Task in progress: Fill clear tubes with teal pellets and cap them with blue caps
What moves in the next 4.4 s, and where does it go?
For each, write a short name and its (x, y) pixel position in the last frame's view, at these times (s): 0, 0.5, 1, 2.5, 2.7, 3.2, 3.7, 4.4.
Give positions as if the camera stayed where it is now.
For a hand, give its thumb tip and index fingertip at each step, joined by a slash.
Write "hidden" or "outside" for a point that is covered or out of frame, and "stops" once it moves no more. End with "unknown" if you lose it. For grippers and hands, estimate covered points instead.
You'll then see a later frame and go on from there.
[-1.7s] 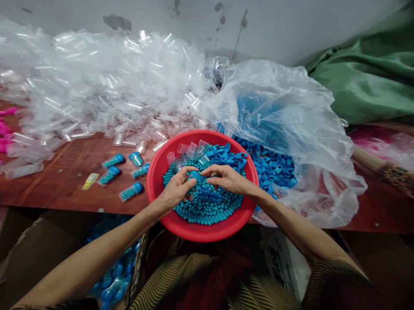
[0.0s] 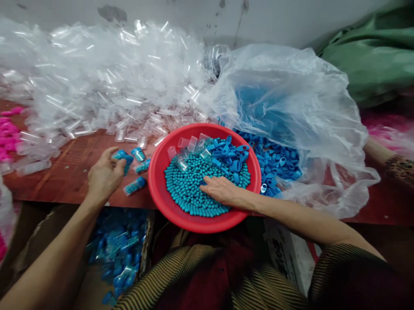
clear plastic tube: (118, 161) (119, 172) stops
blue cap: (122, 155) (123, 165) stops
clear plastic tube: (182, 164) (179, 161) (175, 166) (194, 181) (195, 180) (189, 179) (191, 179) (194, 180)
left hand: (128, 159)/(125, 148) (167, 162)/(169, 156) (173, 164)/(175, 160) (204, 176)/(198, 176) (207, 176)/(200, 175) (198, 176)/(194, 174) (202, 177)/(197, 173) (203, 178)/(200, 163)
right hand: (209, 188)/(206, 191) (180, 171)/(181, 165) (183, 177)/(179, 175) (199, 177)/(198, 173) (202, 179)/(204, 176) (208, 181)/(209, 185) (200, 176)/(196, 176) (204, 175)/(203, 180)

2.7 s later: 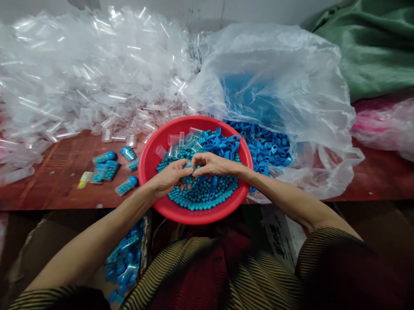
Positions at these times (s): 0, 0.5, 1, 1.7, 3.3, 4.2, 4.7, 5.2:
clear plastic tube: (186, 174) (180, 173) (182, 174) (185, 174) (187, 175) (185, 173) (120, 158) (95, 193)
blue cap: hidden hidden (188, 166) (189, 166) (191, 167) (185, 167) (125, 151) (81, 198)
left hand: (198, 169)/(192, 169) (189, 170)/(185, 169) (193, 171)/(189, 167) (194, 171)/(191, 157) (196, 170)/(192, 164) (189, 170)/(188, 164) (128, 153)/(124, 142) (158, 154)/(160, 146)
right hand: (194, 173)/(196, 170) (201, 175)/(203, 179) (192, 170)/(188, 170) (196, 169)/(195, 173) (193, 163)/(191, 154) (181, 189)/(180, 155) (177, 166)/(177, 164) (176, 161)/(174, 161)

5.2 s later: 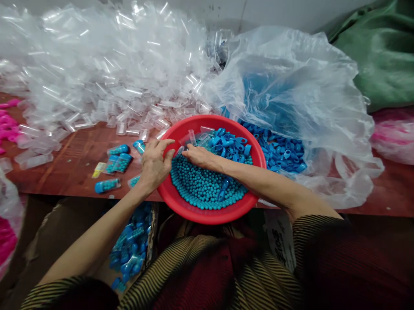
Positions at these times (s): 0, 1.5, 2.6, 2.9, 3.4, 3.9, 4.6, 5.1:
clear plastic tube: (179, 153) (198, 176) (195, 172) stops
blue cap: hidden (212, 176) (201, 163) stops
left hand: (172, 151)/(174, 143) (205, 171)/(203, 172) (204, 169)/(201, 166) (205, 170)/(203, 160) (205, 172)/(205, 159) (205, 171)/(204, 157) (204, 169)/(202, 162) (206, 170)/(202, 155)
right hand: (187, 159)/(185, 159) (217, 179)/(216, 176) (209, 169)/(202, 161) (208, 167)/(203, 163) (209, 170)/(205, 172) (210, 168)/(204, 167) (210, 173)/(203, 167) (201, 177)/(199, 162)

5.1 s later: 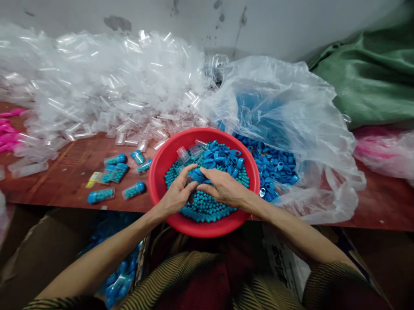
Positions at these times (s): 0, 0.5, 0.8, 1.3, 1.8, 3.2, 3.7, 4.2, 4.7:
clear plastic tube: (191, 183) (192, 185) (192, 186) (193, 189) (194, 187) (125, 165) (120, 174) hidden hidden
blue cap: (197, 175) (194, 176) (197, 176) (196, 180) (196, 178) (130, 158) (124, 168) hidden hidden
clear plastic tube: hidden hidden hidden hidden hidden (184, 171) (184, 171) (189, 166) (209, 184)
left hand: (201, 181)/(198, 165) (201, 181)/(200, 171) (203, 183)/(201, 170) (203, 185)/(200, 173) (203, 183)/(200, 174) (138, 161)/(135, 154) (174, 164)/(170, 168) (192, 169)/(185, 167) (214, 189)/(212, 187)
right hand: (197, 188)/(195, 173) (187, 204)/(194, 166) (194, 186)/(193, 172) (202, 180)/(195, 177) (191, 198)/(193, 175) (214, 187)/(208, 180) (187, 177)/(194, 174) (210, 174)/(208, 168) (222, 176)/(221, 170)

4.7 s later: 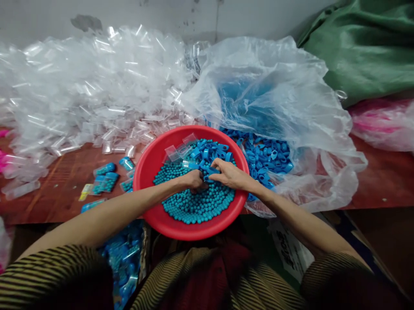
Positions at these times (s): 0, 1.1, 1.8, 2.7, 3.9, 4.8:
clear plastic tube: (198, 184) (191, 184) (190, 185) (190, 181) (141, 176) (111, 187)
blue cap: (212, 171) (200, 169) (196, 176) (194, 173) (145, 165) (116, 179)
left hand: (206, 188)/(203, 187) (200, 182)/(200, 176) (200, 183)/(198, 171) (198, 180)/(195, 167) (145, 169)/(144, 159) (185, 177)/(186, 180)
right hand: (210, 175)/(209, 169) (205, 173)/(196, 170) (201, 181)/(197, 183) (200, 173)/(194, 161) (201, 190)/(198, 181) (203, 196)/(204, 197)

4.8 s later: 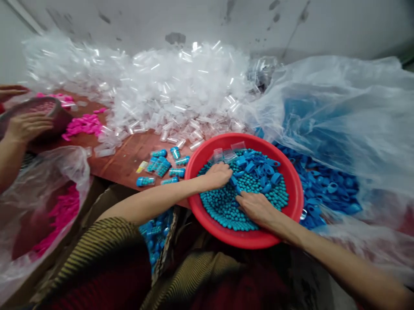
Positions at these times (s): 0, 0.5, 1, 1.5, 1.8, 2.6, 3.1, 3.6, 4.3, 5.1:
clear plastic tube: (228, 171) (226, 185) (244, 180) (242, 180) (235, 185) (234, 191) (247, 181) (239, 186) stops
blue cap: hidden hidden hidden hidden hidden hidden hidden (254, 188) (241, 180) (240, 181)
left hand: (227, 179)/(228, 182) (229, 194)/(226, 191) (251, 184)/(251, 182) (248, 176)/(245, 177) (230, 178)/(234, 177) (238, 194)/(236, 192) (250, 184)/(243, 178) (247, 186)/(237, 182) (248, 186)/(243, 179) (246, 184)/(241, 176)
right hand: (241, 203)/(239, 205) (249, 207)/(250, 204) (254, 196)/(254, 196) (255, 192)/(251, 188) (255, 194)/(252, 190) (257, 188)/(251, 183) (264, 178)/(257, 174) (257, 191)/(252, 189) (252, 188)/(241, 184) (249, 185)/(249, 181)

